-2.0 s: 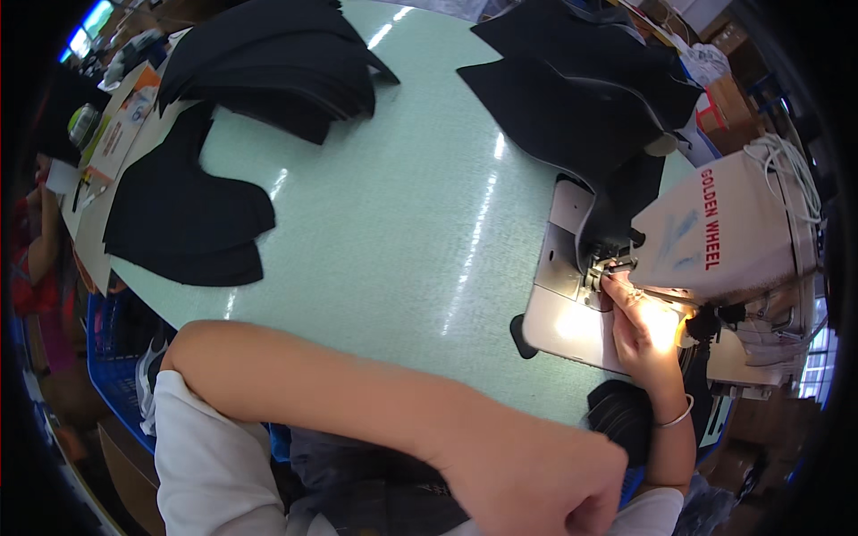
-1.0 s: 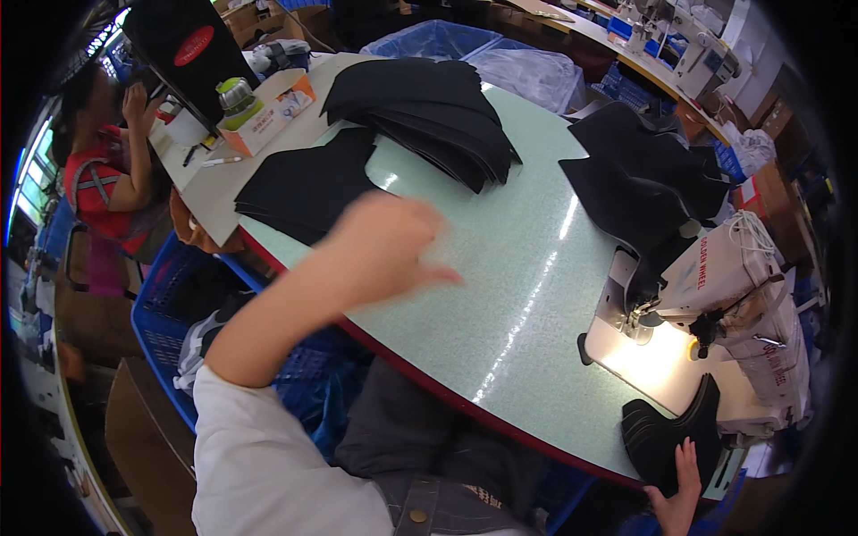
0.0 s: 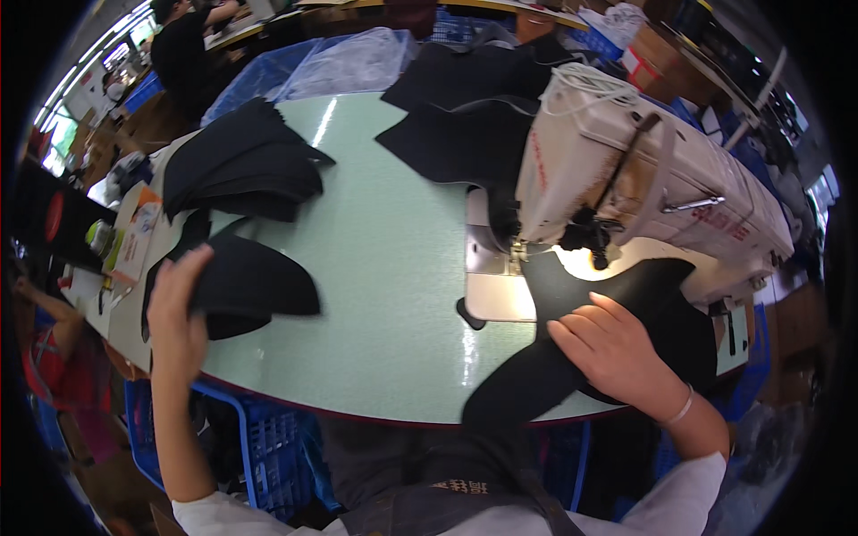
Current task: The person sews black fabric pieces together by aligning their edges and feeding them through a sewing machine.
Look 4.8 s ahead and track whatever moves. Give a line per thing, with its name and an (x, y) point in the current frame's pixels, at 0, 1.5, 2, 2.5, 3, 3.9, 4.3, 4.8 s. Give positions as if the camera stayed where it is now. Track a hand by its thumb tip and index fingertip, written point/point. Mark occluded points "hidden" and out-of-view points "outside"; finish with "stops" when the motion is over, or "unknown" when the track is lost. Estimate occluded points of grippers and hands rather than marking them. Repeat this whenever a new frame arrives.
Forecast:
black fabric piece: (239, 275) (417, 338) (412, 337) (407, 328) (407, 312) (410, 308) (431, 277) (440, 257)
black fabric piece: (563, 335) (586, 301) (585, 298) (588, 298) (576, 283) (566, 279) (554, 267) (551, 263)
left hand: (188, 311)/(206, 252) (487, 364)/(510, 312) (479, 364)/(512, 309) (473, 365)/(513, 307) (476, 362)/(518, 301) (472, 353)/(516, 296) (468, 343)/(511, 298) (439, 334)/(510, 302)
right hand: (574, 349)/(559, 326) (538, 332)/(536, 311) (540, 335)/(536, 313) (538, 332)/(533, 312) (537, 319)/(535, 304) (542, 316)/(535, 293) (547, 338)/(529, 307) (547, 338)/(532, 304)

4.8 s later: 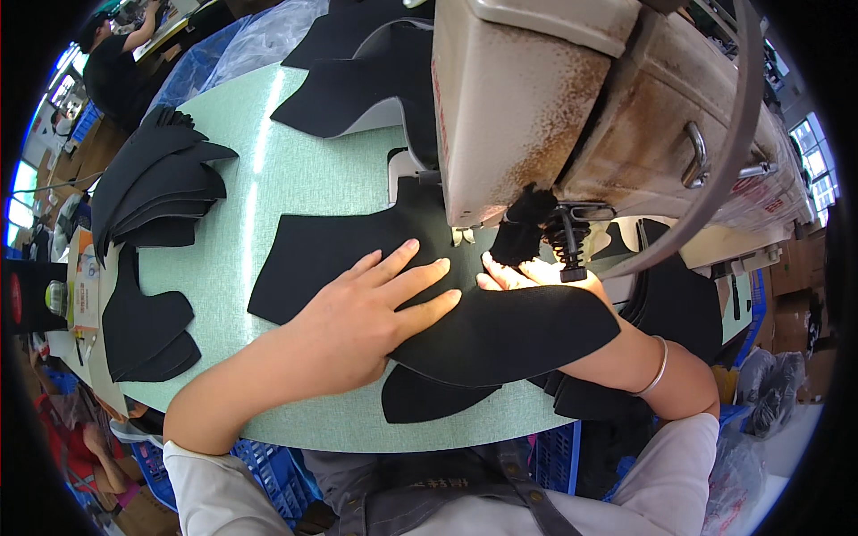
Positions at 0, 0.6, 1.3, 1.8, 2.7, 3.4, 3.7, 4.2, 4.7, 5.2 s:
black fabric piece: (362, 245) (365, 231) (370, 221) (373, 211) (374, 201) (368, 201) (365, 198) (362, 175) (343, 156) (342, 151)
black fabric piece: (483, 257) (480, 258) (502, 302) (501, 308) (504, 305) (489, 313) (490, 318) (482, 273) (485, 248) (483, 241)
left hand: (372, 342)/(452, 294) (387, 315)/(447, 296) (399, 314)/(456, 289) (436, 320)/(466, 282) (427, 315)/(455, 288) (419, 323)/(443, 289) (424, 324)/(454, 298) (419, 306)/(446, 283) (410, 280)/(441, 262) (423, 272)/(438, 259)
right hand: (507, 333)/(483, 293) (511, 329)/(491, 285) (523, 304)/(518, 288) (517, 301)/(505, 284) (527, 301)/(527, 289) (530, 313)/(499, 285) (517, 327)/(493, 300) (519, 301)/(491, 273) (511, 287)/(484, 260) (517, 275)/(510, 265)

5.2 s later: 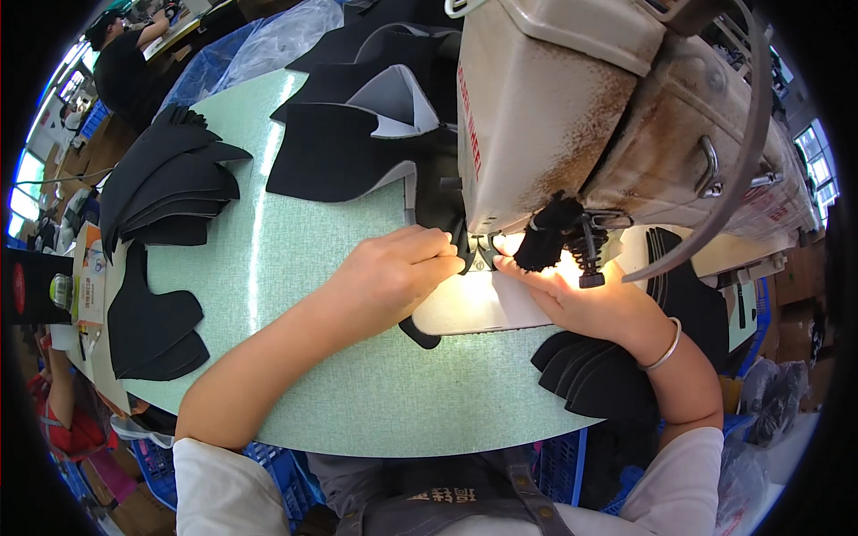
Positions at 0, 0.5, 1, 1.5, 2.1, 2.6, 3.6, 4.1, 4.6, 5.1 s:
black fabric piece: (355, 157) (357, 157) (358, 154) (391, 95) stops
black fabric piece: (150, 315) (150, 315) (150, 315) (150, 315) (150, 315) (150, 315) (158, 310) (153, 307) (375, 327) (359, 327)
black fabric piece: (689, 308) (689, 308) (689, 308) (689, 308) (689, 308) (689, 308) (653, 334) (677, 346) (527, 305) (543, 303)
sewn black fabric panel: (351, 86) (351, 86) (351, 86) (351, 86) (445, 22) (393, 3) stops
sewn black fabric panel: (345, 44) (345, 44) (345, 44) (345, 44) outside outside hidden hidden hidden hidden
left hand: (435, 279)/(450, 267) (437, 284)/(453, 266) (434, 276)/(455, 253) (423, 189)/(421, 142) (460, 58)/(449, 28) (375, 83)/(375, 42) (149, 319)/(139, 292) (121, 336)/(112, 291) (362, 404)/(418, 339) (435, 379)/(468, 316)
right hand: (527, 283)/(520, 272) (527, 280)/(519, 274) (521, 286)/(510, 266) (545, 265)/(515, 242) (505, 296)/(495, 279) (496, 270)/(497, 263) (631, 411)/(650, 328) (709, 375)/(711, 315) (538, 340)/(527, 325) (522, 357)/(505, 304)

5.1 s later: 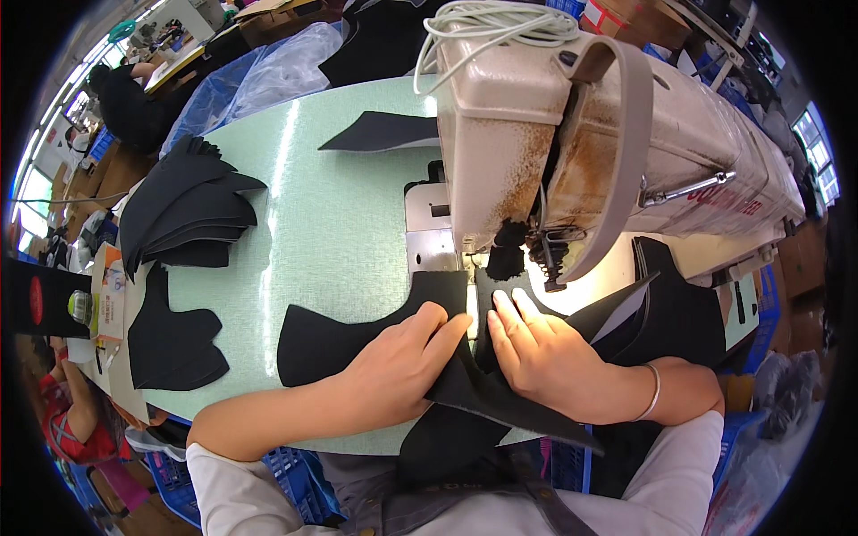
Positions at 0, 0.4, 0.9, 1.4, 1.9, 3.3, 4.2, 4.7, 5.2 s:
black fabric piece: (369, 338) (370, 347) (370, 346) (371, 341) (369, 328) (389, 262) (391, 239) (402, 220) (408, 220)
black fabric piece: (536, 311) (541, 313) (538, 313) (540, 309) (515, 290) (510, 305) (516, 314) (518, 316) (511, 323)
left hand: (439, 384)/(466, 325) (438, 374)/(467, 318) (444, 378)/(469, 320) (447, 375)/(470, 316) (447, 363)/(470, 304) (391, 335)/(461, 307) (416, 345)/(465, 300) (411, 316)/(465, 298) (416, 321)/(466, 303)
right hand: (519, 361)/(500, 313) (516, 364)/(501, 316) (515, 365)/(498, 317) (516, 363)/(497, 312) (516, 341)/(495, 297) (521, 297)/(506, 282) (543, 320)/(523, 303) (548, 303)/(534, 295) (521, 307)/(526, 300)

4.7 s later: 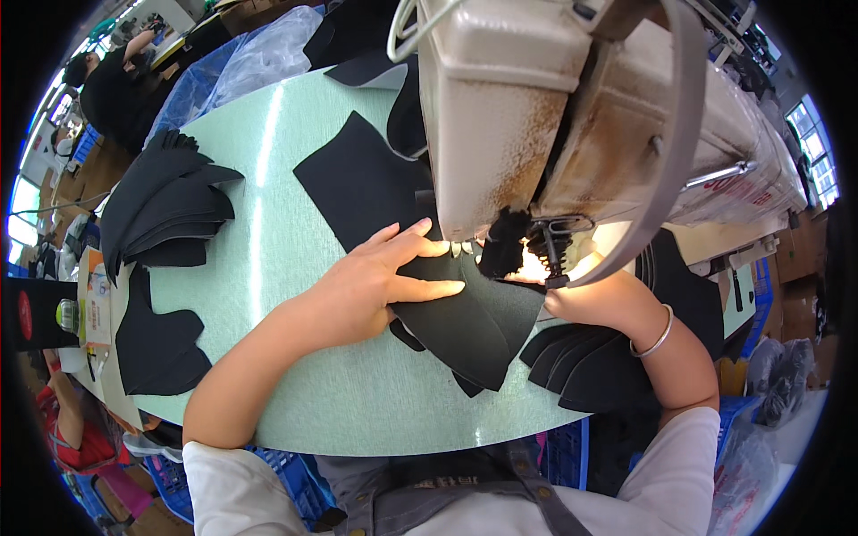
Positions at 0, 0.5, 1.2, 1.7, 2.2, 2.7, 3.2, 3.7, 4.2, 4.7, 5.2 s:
black fabric piece: (382, 208) (388, 207) (397, 195) (398, 190) (394, 161) (388, 155) (389, 149) (394, 146) (389, 140) stops
black fabric piece: (509, 306) (502, 313) (491, 311) (480, 295) (478, 266) (474, 254) (474, 247) (474, 242) hidden hidden hidden
black fabric piece: (155, 336) (155, 336) (155, 336) (155, 336) (155, 336) (155, 336) (155, 336) (155, 336) (136, 341) (147, 343) (149, 338)
black fabric piece: (681, 297) (681, 297) (681, 297) (681, 297) (681, 297) (681, 297) (681, 297) (681, 297) (631, 347) (639, 332) (628, 384)
left hand: (396, 309)/(452, 289) (401, 315)/(454, 294) (405, 313)/(450, 288) (428, 320)/(453, 300) (418, 291)/(440, 277) (418, 278)/(436, 268) (420, 281)/(437, 262) (423, 269)/(434, 250) (203, 359)/(171, 309) (182, 363)/(160, 334) (130, 355)/(130, 323)
right hand: (541, 292)/(526, 284) (513, 297)/(518, 289) (504, 299)/(482, 278) (515, 314)/(479, 285) (508, 274)/(477, 256) (506, 270)/(488, 243) (511, 271)/(499, 252) (501, 268)/(490, 253) (623, 382)/(615, 322) (643, 393)/(651, 335) (650, 387)/(643, 357)

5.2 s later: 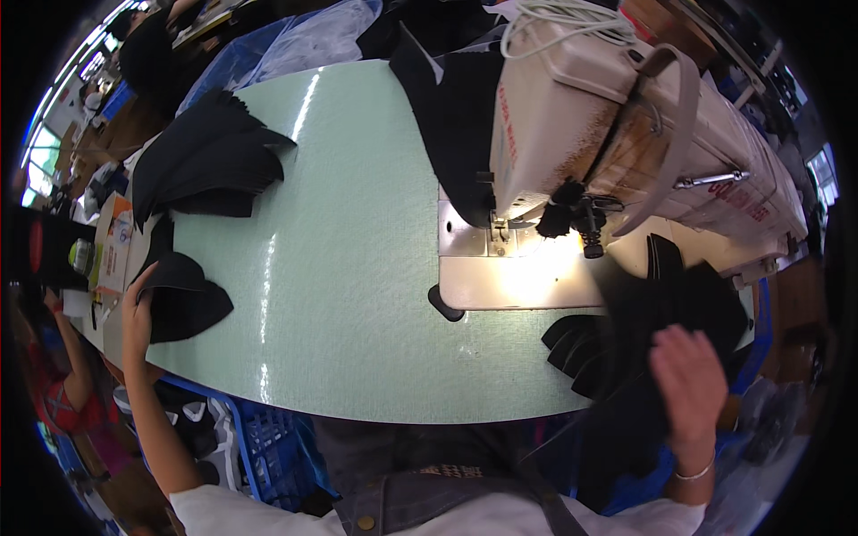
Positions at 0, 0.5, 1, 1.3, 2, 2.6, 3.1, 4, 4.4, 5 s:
black fabric piece: (174, 281) (410, 291) (390, 277) (417, 288) (423, 300) (423, 299) (420, 290) (416, 274) (434, 248) (426, 237)
black fabric piece: (643, 362) (553, 288) (536, 278) (534, 275) (538, 279) (533, 272) (525, 258) (523, 247) (520, 243) (522, 235)
left hand: (149, 296)/(156, 265) (406, 383)/(458, 320) (452, 326)/(457, 311) (455, 346)/(479, 314) (465, 350)/(489, 284) (470, 334)/(489, 281) (474, 327)/(498, 272) (471, 319)/(492, 264) (469, 321)/(493, 277) (435, 323)/(494, 274)
right hand: (659, 381)/(656, 350) (570, 320)/(544, 286) (547, 341)/(520, 290) (548, 330)/(523, 280) (531, 339)/(514, 285) (534, 339)/(521, 286) (532, 330)/(520, 279) (535, 322)/(516, 284) (546, 336)/(521, 268) (542, 302)/(528, 282)

